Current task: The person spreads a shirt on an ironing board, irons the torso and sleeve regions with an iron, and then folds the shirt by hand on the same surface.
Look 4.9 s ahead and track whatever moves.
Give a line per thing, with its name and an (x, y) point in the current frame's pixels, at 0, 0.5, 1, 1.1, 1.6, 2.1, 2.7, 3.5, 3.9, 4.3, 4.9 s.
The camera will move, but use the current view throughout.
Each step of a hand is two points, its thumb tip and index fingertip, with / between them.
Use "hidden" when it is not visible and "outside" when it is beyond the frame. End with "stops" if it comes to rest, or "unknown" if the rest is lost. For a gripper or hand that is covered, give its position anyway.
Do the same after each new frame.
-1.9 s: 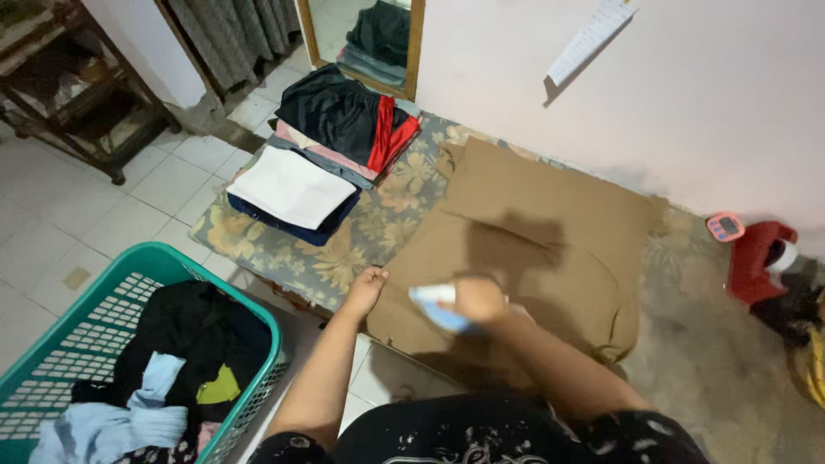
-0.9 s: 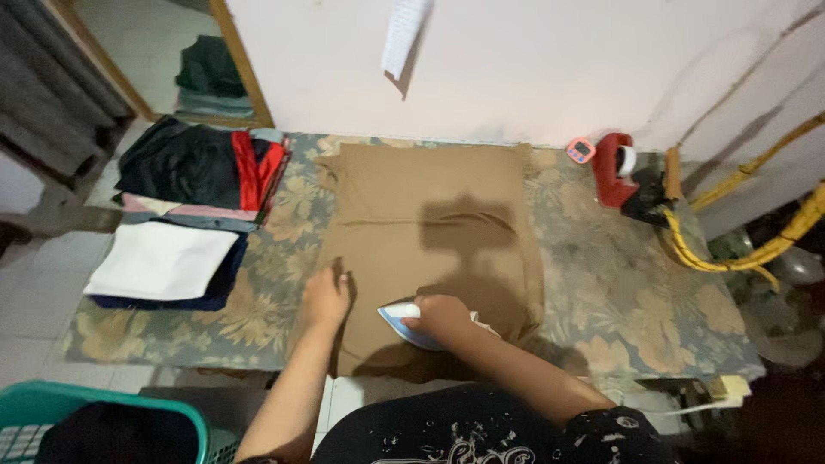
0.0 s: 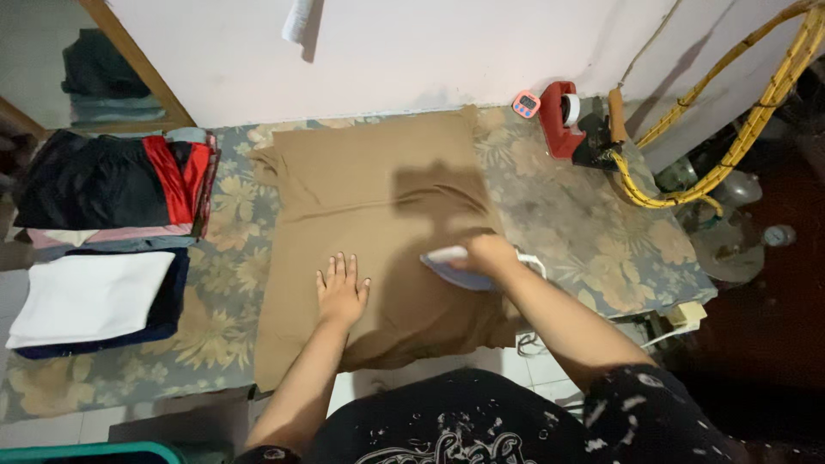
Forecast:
blue and white iron: (467, 267) (456, 239) (460, 244) (459, 245) (470, 273) (470, 262) (493, 324) (441, 262) (401, 324) (381, 256) (340, 305)
brown shirt: (380, 238) (380, 238) (404, 246) (410, 255) (421, 246) (422, 246) (419, 250) (386, 232) (381, 224) (385, 230) (384, 222)
left hand: (366, 281)/(351, 255) (365, 295)/(348, 269) (467, 352)/(463, 326) (476, 350)/(471, 329) (478, 342)/(477, 328) (489, 338)/(494, 324) (418, 350)/(412, 354) (261, 346)/(242, 355) (285, 332)/(293, 333) (267, 339)/(275, 334) (270, 337)/(282, 329)
right hand: (452, 269)/(466, 256) (439, 236)/(453, 226) (441, 239)/(455, 228) (440, 240)/(455, 228) (461, 282)/(462, 259) (454, 267)/(458, 242) (491, 335)/(483, 310) (418, 254)/(443, 251) (392, 328)/(411, 310) (356, 246)/(378, 241) (319, 310)/(338, 288)

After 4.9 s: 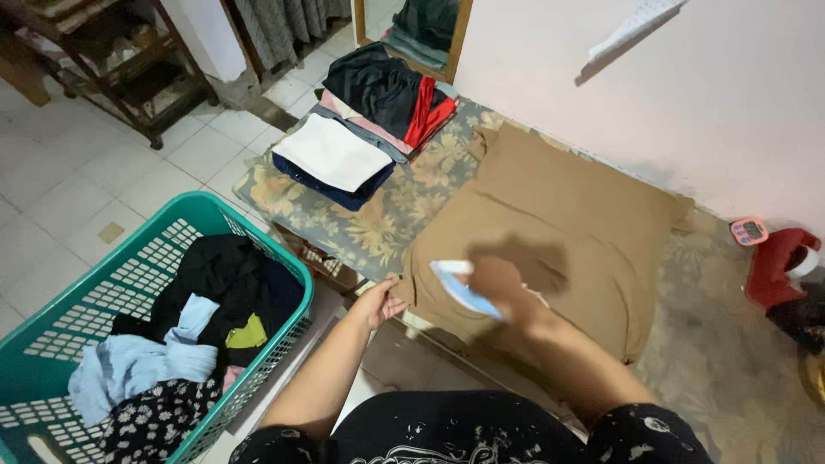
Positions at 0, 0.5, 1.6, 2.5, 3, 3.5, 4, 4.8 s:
blue and white iron: (469, 289) (505, 283) (466, 246) (555, 295) (567, 335) (741, 390) outside outside
brown shirt: (544, 251) (550, 251) (539, 248) (537, 253) (540, 266) (581, 279) (636, 280) (662, 299)
left hand: (395, 276)/(404, 277) (413, 289)/(419, 292) (378, 282)/(368, 267) (400, 263)/(391, 254) (454, 254)/(442, 249) (522, 267)/(525, 265) (659, 360)/(653, 346) (584, 240)/(595, 238)
right hand: (454, 281)/(474, 276) (492, 271)/(510, 265) (448, 239)/(470, 232) (547, 267)/(562, 277) (544, 315)/(561, 318) (726, 357)/(743, 376) (707, 310)/(688, 316) (797, 399)/(778, 376)

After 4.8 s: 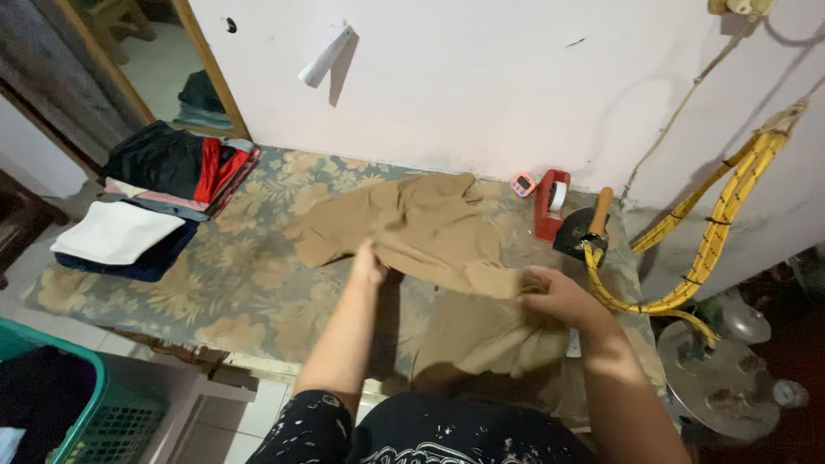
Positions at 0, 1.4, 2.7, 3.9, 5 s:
brown shirt: (438, 258) (338, 241) (367, 189) (371, 107) (350, 205)
left hand: (376, 231)/(389, 226) (195, 123)/(204, 127) (209, 192)/(203, 179) (176, 90)/(165, 71) (213, 253)/(190, 254)
right hand: (523, 300)/(512, 287) (495, 158)/(493, 164) (543, 228)/(543, 209) (596, 115)/(598, 115) (501, 272)/(490, 273)

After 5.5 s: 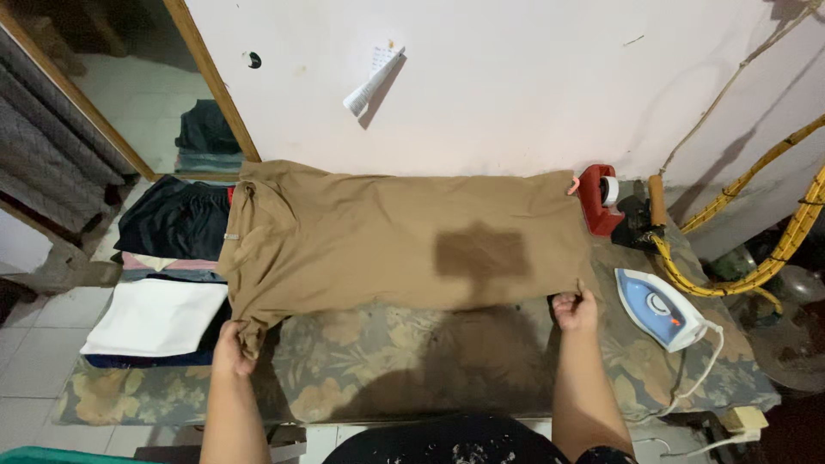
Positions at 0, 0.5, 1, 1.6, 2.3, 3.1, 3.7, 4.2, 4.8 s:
brown shirt: (406, 241) (405, 252) (427, 323) (423, 282) (422, 298) (409, 302) (435, 295) stops
left hand: (243, 316)/(252, 304) (241, 336)/(252, 320) (207, 440)/(216, 403) (194, 316)/(222, 295) (256, 355)/(224, 368) (454, 354)/(460, 338) (451, 349)/(459, 341) (432, 364)/(428, 344) (272, 351)/(283, 345)
right hand: (580, 272)/(574, 275) (562, 266)/(549, 263) (634, 337)/(617, 320) (578, 250)/(567, 246) (604, 331)/(599, 335) (626, 280)/(622, 287) (608, 312)/(595, 316) (595, 314)/(581, 318) (527, 309)/(515, 314)

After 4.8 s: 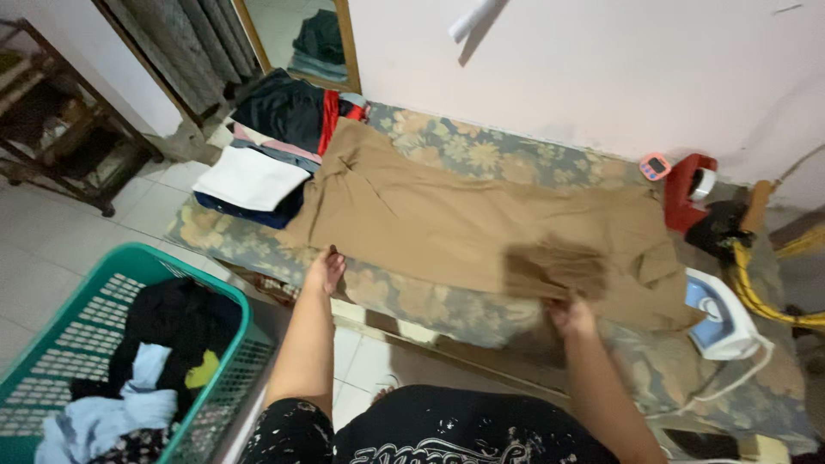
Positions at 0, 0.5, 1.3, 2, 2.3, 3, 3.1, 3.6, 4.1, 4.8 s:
brown shirt: (483, 235) (482, 236) (469, 232) (469, 238) (469, 234) (473, 246) (472, 247) (451, 241) (493, 172) (488, 196)
left hand: (328, 238)/(338, 240) (301, 222)/(294, 228) (299, 229)/(301, 242) (353, 237)/(361, 246) (351, 240)/(353, 247) (317, 225)/(327, 221) (304, 221)/(313, 214) (223, 189)/(237, 176) (313, 73)/(323, 68) (324, 187)/(329, 189)
right hand: (572, 280)/(557, 282) (614, 293)/(601, 284) (620, 285)/(604, 276) (612, 292)/(593, 288) (619, 296)/(600, 292) (606, 305)/(590, 304) (601, 303)/(587, 300) (674, 284)/(658, 279) (738, 146)/(726, 138) (651, 268)/(645, 267)

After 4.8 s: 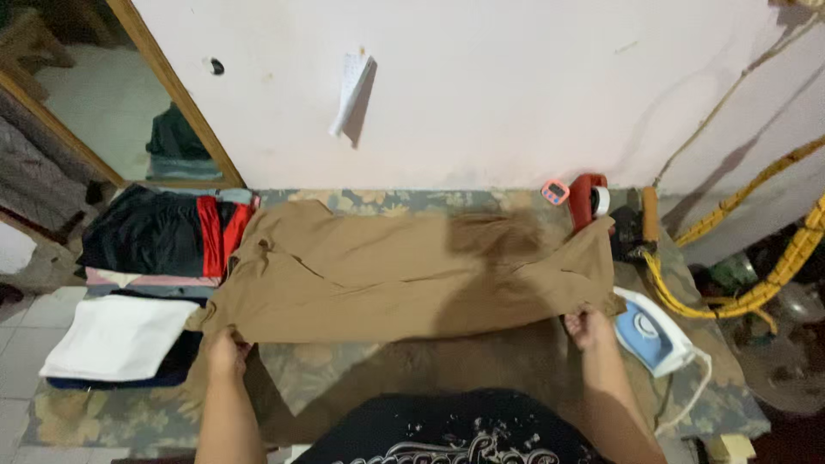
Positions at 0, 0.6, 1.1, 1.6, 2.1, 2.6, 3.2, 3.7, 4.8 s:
blue and white iron: (654, 333) (654, 333) (654, 333) (654, 333) (644, 337) (546, 363) (458, 365) (434, 358) (330, 354)
brown shirt: (412, 273) (407, 294) (401, 328) (401, 328) (401, 328) (401, 328) (401, 328) (396, 323) (397, 319)
left hand: (231, 315)/(238, 312) (194, 330)/(198, 324) (164, 398)/(179, 386) (255, 383)/(232, 387) (372, 375)/(357, 348) (372, 375)/(357, 348) (370, 374)/(356, 347) (334, 342)/(345, 329) (194, 403)/(177, 402)
right hand: (579, 295)/(574, 295) (566, 304)/(558, 301) (579, 352)/(570, 356) (613, 328)/(617, 335) (642, 314)/(667, 324) (549, 361)/(560, 344) (453, 357)/(466, 340) (430, 350)/(454, 335) (316, 355)/(345, 337)

